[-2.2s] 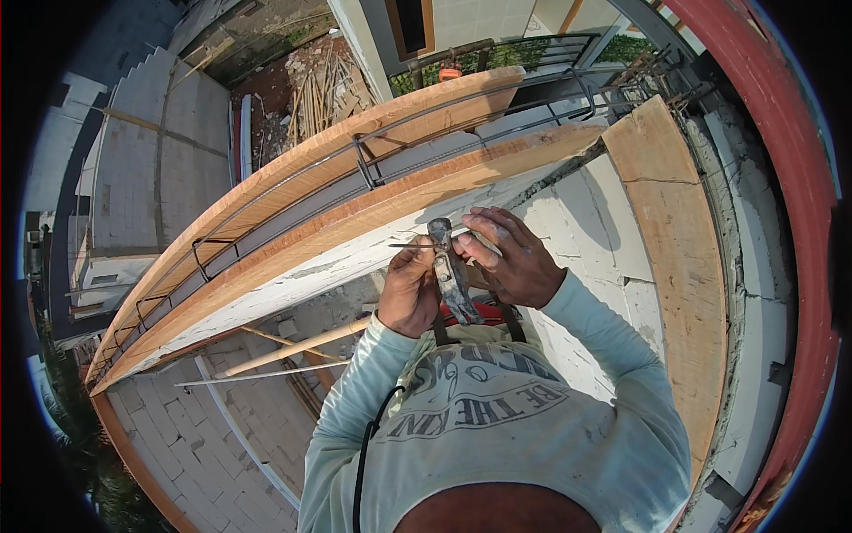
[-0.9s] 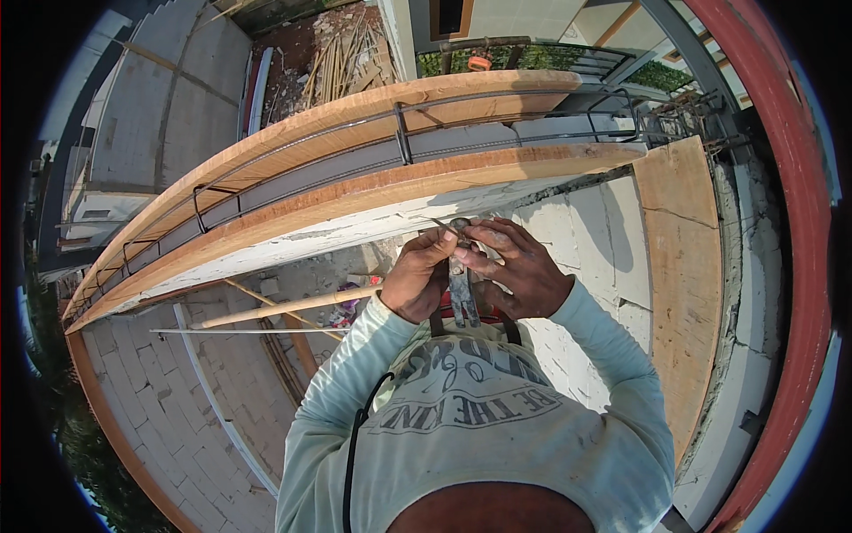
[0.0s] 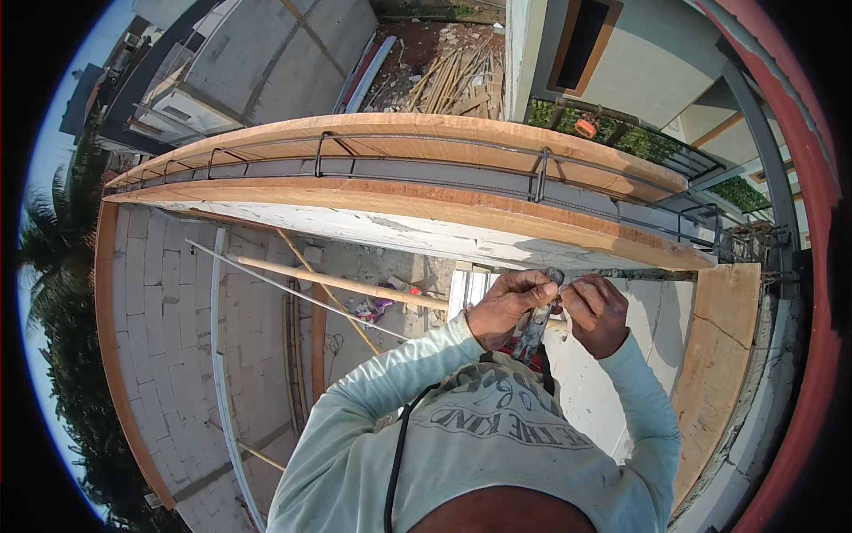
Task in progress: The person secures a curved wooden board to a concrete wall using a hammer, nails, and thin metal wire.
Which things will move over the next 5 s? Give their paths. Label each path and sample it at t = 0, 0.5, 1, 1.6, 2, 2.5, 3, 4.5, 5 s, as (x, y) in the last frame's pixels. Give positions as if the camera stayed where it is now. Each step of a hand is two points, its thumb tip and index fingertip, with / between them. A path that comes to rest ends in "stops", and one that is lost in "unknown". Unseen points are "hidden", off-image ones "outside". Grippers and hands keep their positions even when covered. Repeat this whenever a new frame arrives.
claw hammer with wooden handle: (534, 325) (523, 322) (505, 310) (504, 336) (504, 311) (504, 322) (491, 322) (518, 322) (594, 339)
long steel nail: (559, 292) (539, 310) (516, 290) (518, 289) (520, 289) (532, 293) (533, 302) (541, 321) (370, 225)
thin metal tie wire: (560, 306) (537, 316) (523, 318) (526, 315) (528, 313) (531, 311) (521, 319) (512, 339) (369, 273)
left hand: (551, 284)/(556, 291) (542, 288)/(539, 298) (521, 276)/(524, 283) (515, 291)/(519, 294) (518, 295)/(516, 296) (520, 289)/(518, 298) (512, 303)/(509, 309) (507, 318)/(504, 327) (351, 248)/(366, 256)
right hand: (567, 298)/(566, 286) (547, 310)/(546, 307) (539, 311)/(535, 280) (520, 314)/(520, 304) (534, 286)/(534, 297) (558, 286)/(548, 289) (551, 307)/(544, 295) (514, 294)/(507, 272) (566, 318)/(574, 291)

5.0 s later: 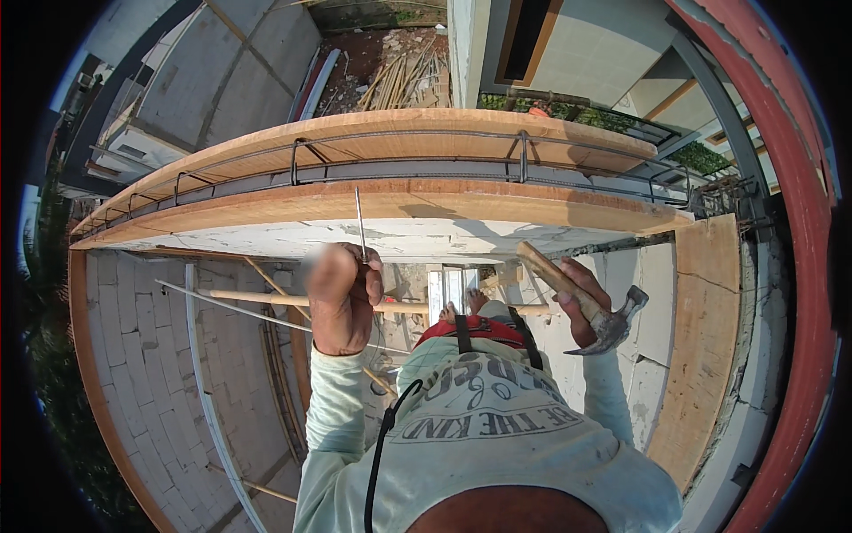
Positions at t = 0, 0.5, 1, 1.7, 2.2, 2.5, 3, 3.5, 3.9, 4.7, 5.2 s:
claw hammer with wooden handle: (592, 309) (674, 255) (409, 82) (356, 68) (369, 76) (348, 73) (393, 81) (395, 90) (404, 108) (411, 91) (405, 94)
long steel nail: (361, 224) (373, 162) (380, 113) (390, 59) (403, 60) (385, 64) (348, 92) (366, 116) (370, 126) stops
thin metal tie wire: (366, 273) (366, 250) (369, 257) (352, 96) (354, 101) (343, 92) (319, 119) (350, 134) (357, 140) (369, 139) (369, 140)
left hand: (344, 250)/(360, 257) (347, 174)/(357, 194) (361, 107)/(378, 114) (349, 93)/(341, 88) (358, 91)/(344, 94) (351, 95)/(339, 85) (316, 116)/(312, 113) (347, 134)/(352, 134) (354, 135)/(351, 145) (370, 136)/(367, 148) (370, 139)/(366, 150)
right hand: (562, 293)/(566, 266) (647, 244)/(651, 228) (428, 93)/(414, 56) (391, 89)/(393, 90) (398, 93)/(399, 91) (387, 110)/(374, 102) (399, 84)/(398, 89) (396, 99)/(406, 105) (420, 127)/(398, 125) (411, 104)/(400, 103) (410, 108)/(401, 100)

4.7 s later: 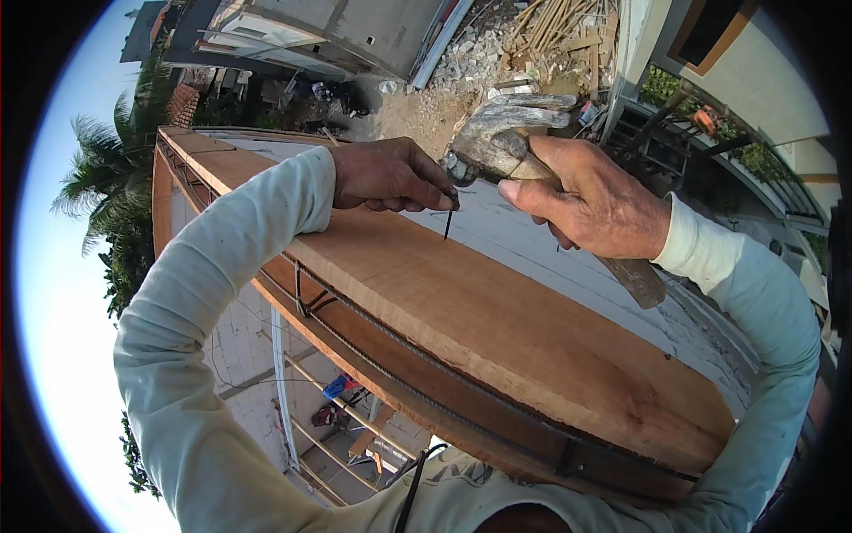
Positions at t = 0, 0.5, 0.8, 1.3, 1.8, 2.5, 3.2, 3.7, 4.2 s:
claw hammer with wooden handle: (530, 164) (518, 167) (514, 181) (510, 173) (515, 144) (501, 156) (484, 143) (495, 80) (483, 146)
thin metal tie wire: (451, 199) (451, 200) (447, 201) (447, 208) (444, 209) (408, 209) (427, 215) (427, 223) (433, 224)
left hand: (450, 201)/(446, 207) (449, 208)/(444, 211) (447, 212)/(441, 213) (445, 212)/(438, 214) (437, 219)/(434, 219) (384, 212)/(385, 208) (402, 228)/(405, 225) (398, 237)/(404, 233) (402, 228)/(388, 235)
right hand: (517, 205)/(505, 178) (515, 204)/(507, 178) (500, 207)/(498, 182) (495, 196)/(529, 189) (490, 172)/(515, 180) (488, 163)/(524, 175) (460, 156)/(507, 164) (473, 134)/(491, 121) (469, 174)/(484, 150)

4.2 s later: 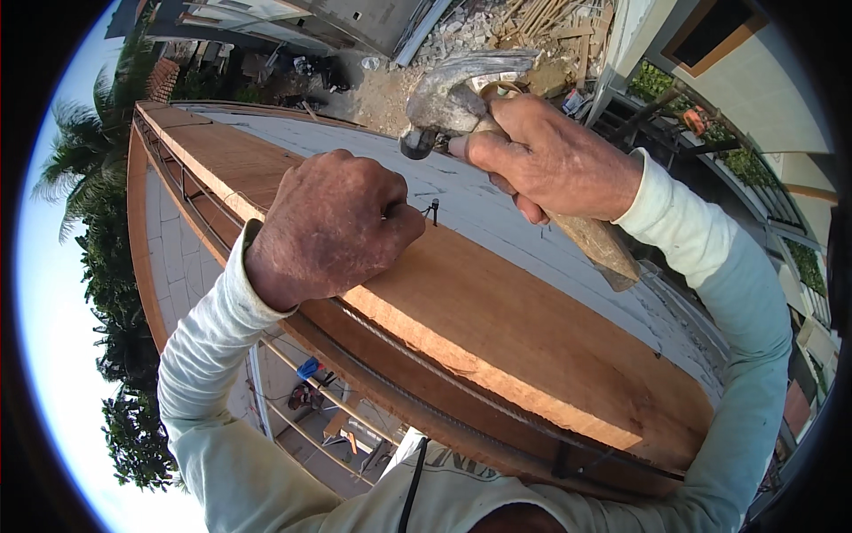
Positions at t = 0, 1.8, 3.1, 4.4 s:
claw hammer with wooden handle: (487, 131) (501, 174) outside (550, 487)
thin metal tie wire: (426, 211) (423, 197) (340, 376) (384, 326)
left hand: (393, 214)/(377, 221) (402, 199)/(372, 213) (301, 366)/(321, 344) (381, 354)/(405, 343)
right hand: (472, 160)/(487, 134) (462, 213)/(491, 210) outside (541, 481)/(545, 467)

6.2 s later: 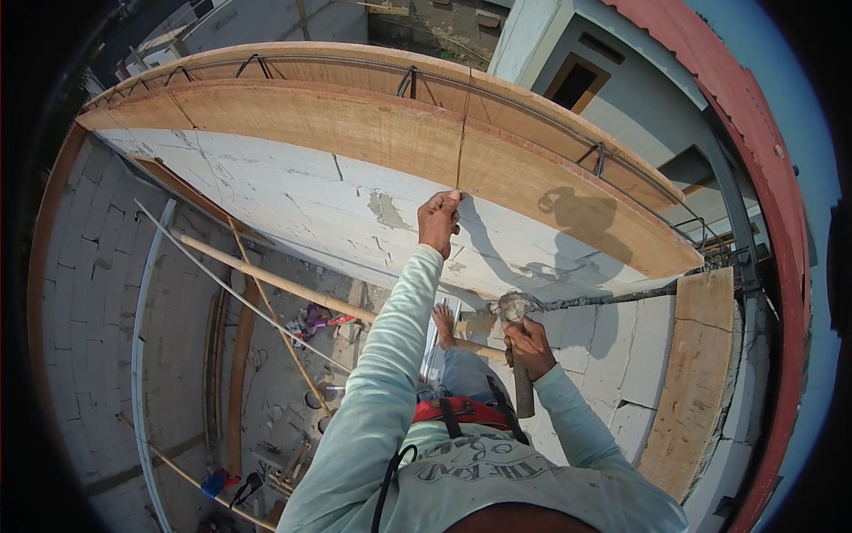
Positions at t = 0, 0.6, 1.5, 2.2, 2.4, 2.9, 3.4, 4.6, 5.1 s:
claw hammer with wooden handle: (515, 333) (513, 332) (511, 344) (501, 307) (494, 302) (474, 317) (459, 329) (430, 346) (430, 345)
thin metal tie wire: (461, 153) (460, 151) (454, 145) (459, 139) (449, 143) (476, 143) (458, 133) stops
left hand: (456, 186)/(462, 195) (448, 187)/(453, 195) (439, 176)/(439, 179) (436, 183)/(438, 191) (435, 183)/(437, 192) (452, 179)/(457, 186) (310, 362)/(313, 346) (410, 448)/(411, 450) (408, 446)/(408, 448)
right hand: (505, 322)/(510, 333) (500, 321)/(506, 330) (499, 338)/(506, 346) (488, 300)/(495, 310) (482, 296)/(490, 304) (477, 302)/(481, 303) (446, 335)/(450, 335) (427, 352)/(434, 347) (427, 352)/(434, 347)

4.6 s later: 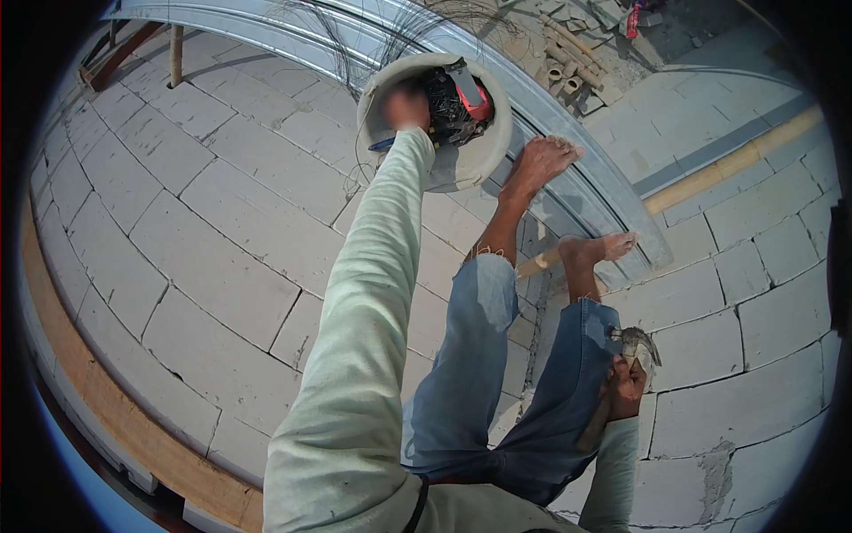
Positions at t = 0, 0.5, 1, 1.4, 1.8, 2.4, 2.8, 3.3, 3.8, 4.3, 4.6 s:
claw hammer with wooden handle: (623, 370) (624, 370) (613, 370) (621, 397) (598, 448) (537, 480) outside outside outside outside outside
left hand: (421, 89)/(413, 86) (427, 95)/(423, 90) (413, 141)/(412, 144) (419, 202)/(420, 207) (673, 454)/(651, 448) outside outside outside unknown
right hand: (621, 352)/(616, 360) (620, 351)/(616, 358) (615, 350)/(611, 353) (620, 389)/(622, 386) (589, 455)/(584, 447) (543, 481)/(544, 472) outside outside outside outside outside

